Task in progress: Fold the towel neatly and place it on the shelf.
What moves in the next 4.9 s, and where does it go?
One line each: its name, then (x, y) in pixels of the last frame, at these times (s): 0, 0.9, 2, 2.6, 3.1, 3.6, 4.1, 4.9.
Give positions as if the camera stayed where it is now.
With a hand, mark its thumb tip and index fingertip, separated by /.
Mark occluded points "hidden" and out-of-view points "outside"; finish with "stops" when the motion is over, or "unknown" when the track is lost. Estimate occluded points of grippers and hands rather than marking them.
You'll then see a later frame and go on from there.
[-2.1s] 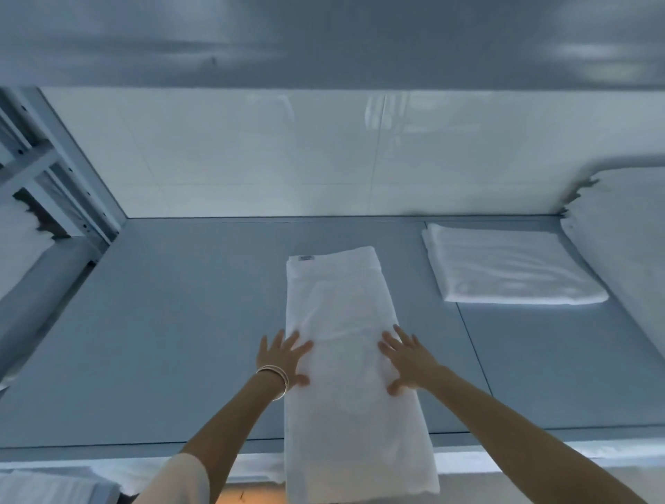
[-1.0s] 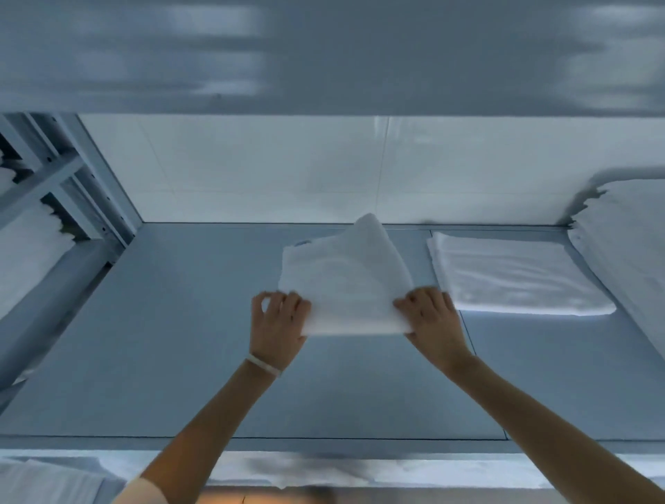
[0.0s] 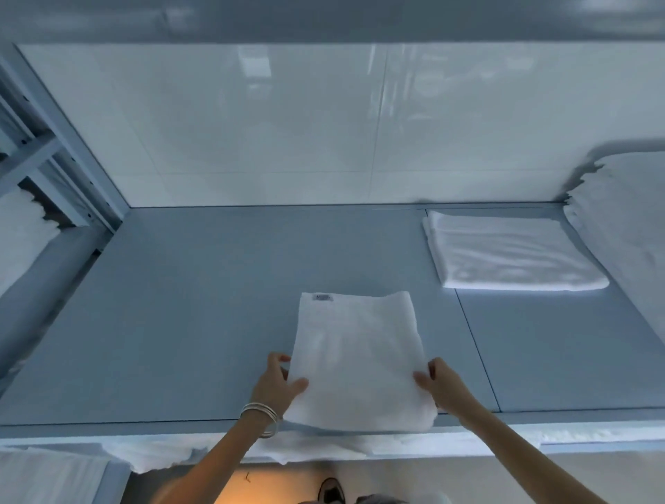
white towel with a small label: (359, 362) (362, 357) (585, 314) (534, 228) (500, 248) (491, 280) (426, 276) (294, 331)
left hand: (306, 378)/(288, 361) (355, 472)/(352, 388) (518, 291)/(516, 270) (482, 270)/(495, 249) (467, 271)/(470, 267) (453, 314)/(457, 308) (374, 269)/(379, 255) (294, 393)/(287, 352)
right hand: (416, 373)/(428, 379) (408, 477)/(392, 404) (614, 299)/(597, 274) (572, 259)/(549, 241) (540, 313)/(519, 279) (529, 320)/(514, 322) (455, 259)/(442, 238) (363, 367)/(361, 322)

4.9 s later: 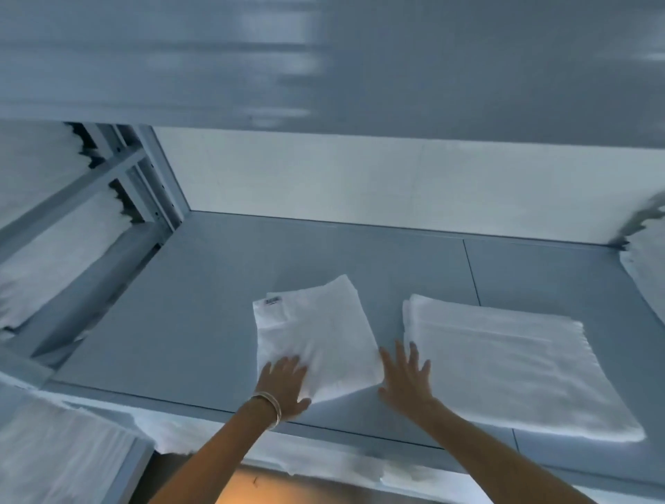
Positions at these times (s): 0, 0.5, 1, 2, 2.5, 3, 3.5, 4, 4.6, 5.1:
white folded towel: (511, 366) (520, 375) (563, 377) (535, 369) (398, 293) (314, 336) (310, 331) (314, 326) (310, 264) (325, 339)
left hand: (310, 401)/(308, 361) (381, 424)/(413, 395) (527, 314)/(556, 294) (592, 428)/(495, 366) (361, 276)/(359, 255) (288, 396)/(301, 342) (264, 361)/(287, 362) (278, 317)/(283, 334) (247, 269)/(258, 251) (311, 415)/(294, 369)
right hand: (379, 388)/(383, 343) (480, 440)/(457, 432) (620, 398)/(617, 374) (583, 446)/(550, 408) (434, 275)/(422, 240) (369, 416)/(351, 354) (331, 361)/(328, 327) (272, 375)/(295, 315) (361, 255)/(330, 227) (376, 363)/(359, 338)

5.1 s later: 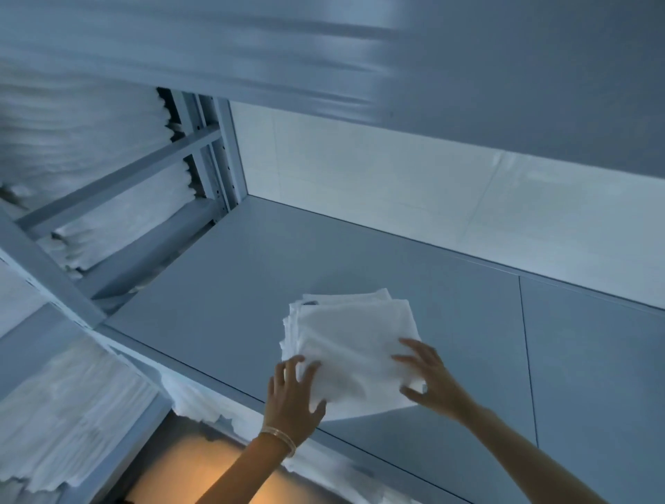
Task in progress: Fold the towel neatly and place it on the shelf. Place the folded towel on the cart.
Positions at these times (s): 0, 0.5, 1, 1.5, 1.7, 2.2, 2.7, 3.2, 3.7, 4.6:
white towel with a small label: (343, 358) (351, 366) (345, 367) (346, 378) (346, 378) (338, 363) (352, 355) (384, 345) (519, 451) outside
white folded towel: (355, 348) (353, 353) (349, 357) (348, 350) (349, 313) (341, 354) (354, 338) (385, 330) (508, 425) outside
left hand: (327, 420)/(319, 370) (318, 333)/(299, 323) (342, 391)/(332, 349) (314, 389)/(331, 364) (317, 309)/(332, 310) (295, 420)/(309, 371) (321, 358)/(343, 323) (339, 365)/(350, 326) (472, 452)/(491, 400) outside
right hand: (403, 386)/(391, 355) (401, 350)/(401, 330) (405, 359)/(404, 348) (388, 419)/(369, 359) (398, 318)/(376, 311) (381, 439)/(367, 383) (391, 363)/(384, 331) (422, 398)/(418, 335) (517, 503)/(529, 421) outside

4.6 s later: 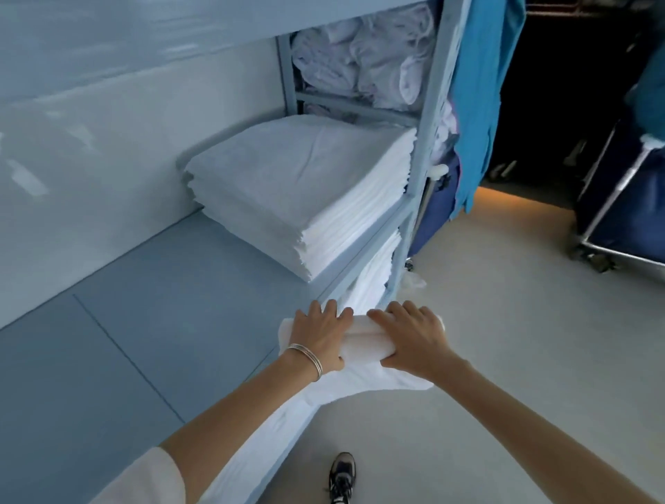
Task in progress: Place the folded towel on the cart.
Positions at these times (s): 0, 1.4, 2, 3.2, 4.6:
white towel with a small label: (362, 362) (540, 238) (549, 200) (595, 140) (570, 87)
white folded towel: (362, 345) (540, 232) (551, 196) (593, 140) (568, 87)
left hand: (336, 353)/(342, 314) (523, 226)/(530, 205) (535, 191)/(542, 175) (580, 138)/(580, 128) (560, 88)/(559, 80)
right hand: (393, 380)/(377, 333) (558, 233)/(553, 205) (566, 196)/(563, 176) (609, 140)/(600, 127) (578, 88)/(573, 77)

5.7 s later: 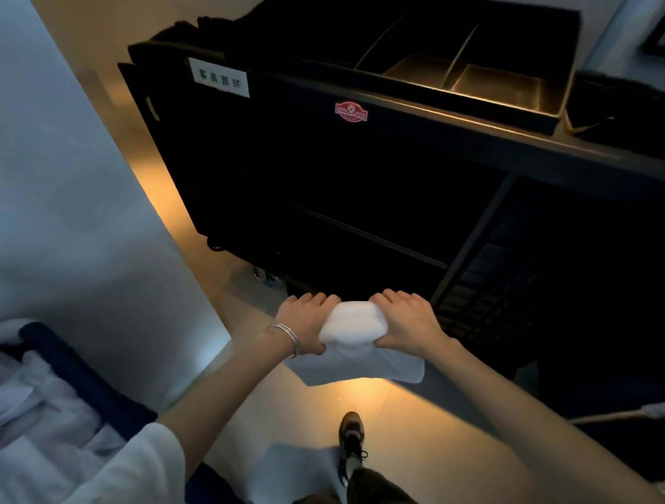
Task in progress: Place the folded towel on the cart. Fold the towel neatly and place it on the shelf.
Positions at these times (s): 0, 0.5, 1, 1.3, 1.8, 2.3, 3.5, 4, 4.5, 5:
white towel with a small label: (355, 351) (336, 266) (316, 232) (294, 191) (304, 198) (302, 183) (293, 165) (293, 165) hidden hidden
white folded towel: (355, 333) (334, 254) (315, 220) (296, 182) (306, 191) (305, 176) (301, 164) (301, 164) hidden hidden
left hand: (326, 341)/(335, 302) (310, 268)/(317, 237) (293, 228)/(304, 202) (274, 188)/(292, 163) (281, 206)/(290, 205) (275, 196)/(284, 188) (309, 201)/(326, 196) (359, 246)/(385, 245) (434, 341)/(468, 347) (519, 471)/(566, 499)
right hand: (371, 336)/(368, 299) (358, 271)/(351, 242) (335, 233)/(333, 208) (317, 206)/(321, 176) (321, 231)/(317, 206) (315, 207)/(314, 182) (319, 216)/(340, 206) (356, 281)/(387, 279) (429, 389)/(471, 401) outside

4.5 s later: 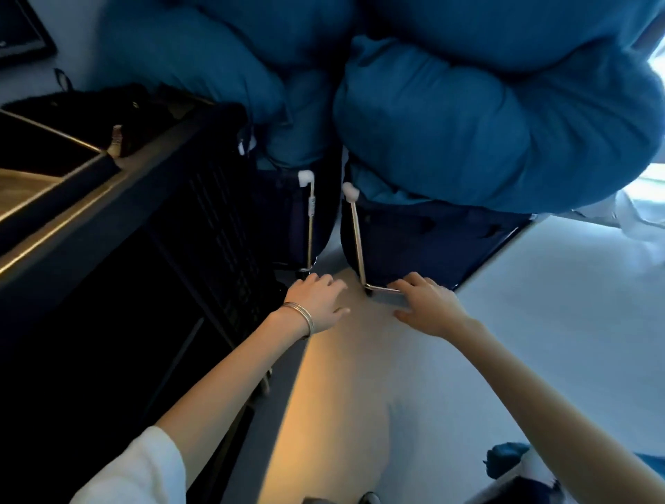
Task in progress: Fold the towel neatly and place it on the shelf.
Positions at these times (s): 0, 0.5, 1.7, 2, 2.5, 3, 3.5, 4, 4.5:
left hand: (351, 304)/(346, 281) (414, 262)/(416, 244) (565, 239)/(575, 229) (593, 230)/(602, 223) (653, 217)/outside outside outside outside outside
right hand: (391, 309)/(389, 281) (442, 271)/(446, 247) (589, 243)/(600, 227) (613, 237)/(624, 223) (664, 220)/outside outside outside outside outside

